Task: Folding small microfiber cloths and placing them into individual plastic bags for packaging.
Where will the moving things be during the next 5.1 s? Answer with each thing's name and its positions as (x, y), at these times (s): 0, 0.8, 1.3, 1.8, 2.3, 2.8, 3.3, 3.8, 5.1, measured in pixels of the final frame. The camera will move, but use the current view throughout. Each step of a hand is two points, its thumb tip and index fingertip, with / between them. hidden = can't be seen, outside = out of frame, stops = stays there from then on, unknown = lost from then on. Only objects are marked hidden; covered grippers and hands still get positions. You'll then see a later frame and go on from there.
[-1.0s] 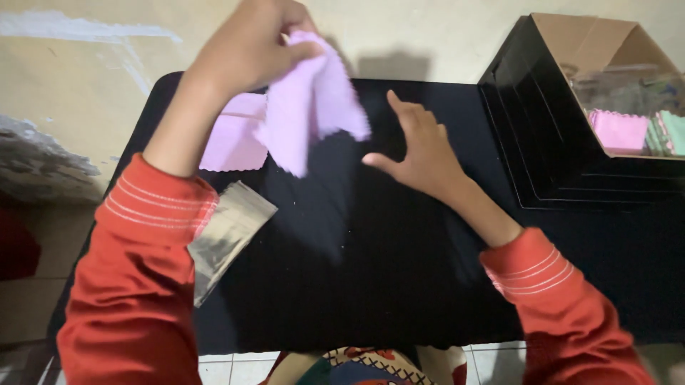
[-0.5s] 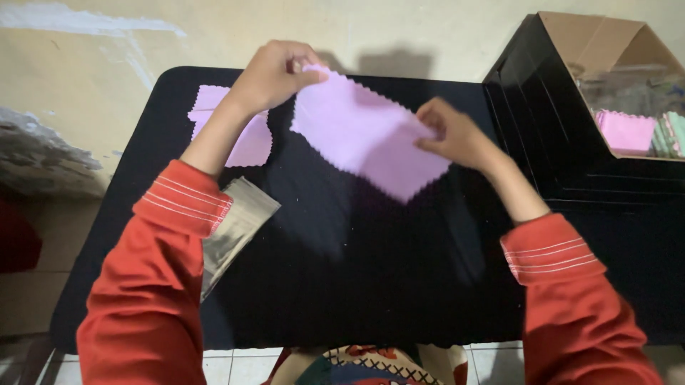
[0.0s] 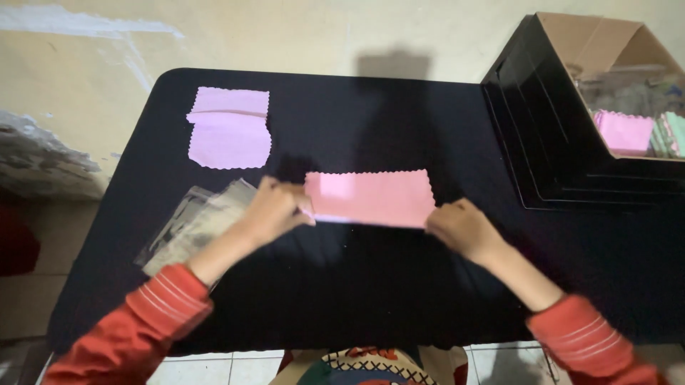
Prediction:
pink scalloped microfiber cloth: (369, 199) (370, 222) (371, 222) (370, 223) (370, 223) (370, 223) (370, 223) (370, 223) (383, 221)
left hand: (312, 222)/(312, 215) (370, 221)/(361, 192) (371, 226)/(359, 193) (359, 220)/(351, 192) (338, 202)/(320, 183) (348, 233)/(340, 202) (361, 213)/(359, 187) (340, 209)/(325, 186) (337, 176)/(330, 171)
right hand: (430, 228)/(436, 228) (370, 216)/(365, 191) (419, 187)/(422, 183) (367, 216)/(370, 191) (406, 205)/(425, 184) (395, 238)/(401, 210) (380, 216)/(381, 190) (410, 207)/(417, 184) (332, 237)/(332, 240)

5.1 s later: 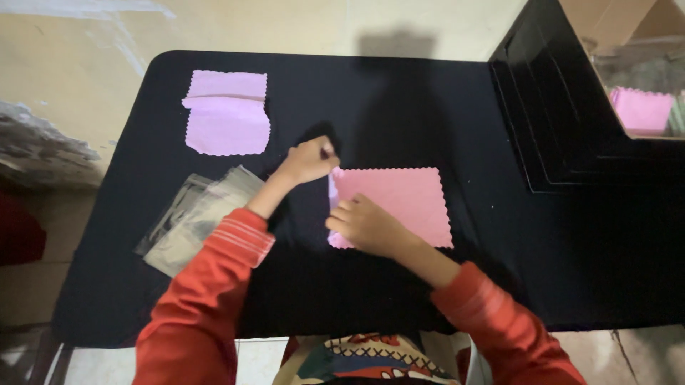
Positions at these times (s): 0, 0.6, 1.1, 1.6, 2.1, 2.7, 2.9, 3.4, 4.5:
left hand: (341, 161)/(334, 157) (367, 166)/(366, 157) (364, 173)/(365, 161) (367, 188)/(368, 171) (370, 180)/(367, 168) (372, 235)/(359, 202) (373, 266)/(359, 221) (376, 272)/(362, 223) (386, 224)/(372, 178)
right hand: (337, 224)/(337, 227) (377, 229)/(371, 229) (387, 237)/(372, 231) (333, 245)/(335, 208) (334, 284)/(334, 228) (377, 201)/(365, 182) (345, 208)/(334, 186) (351, 179)/(338, 159) (439, 239)/(457, 250)

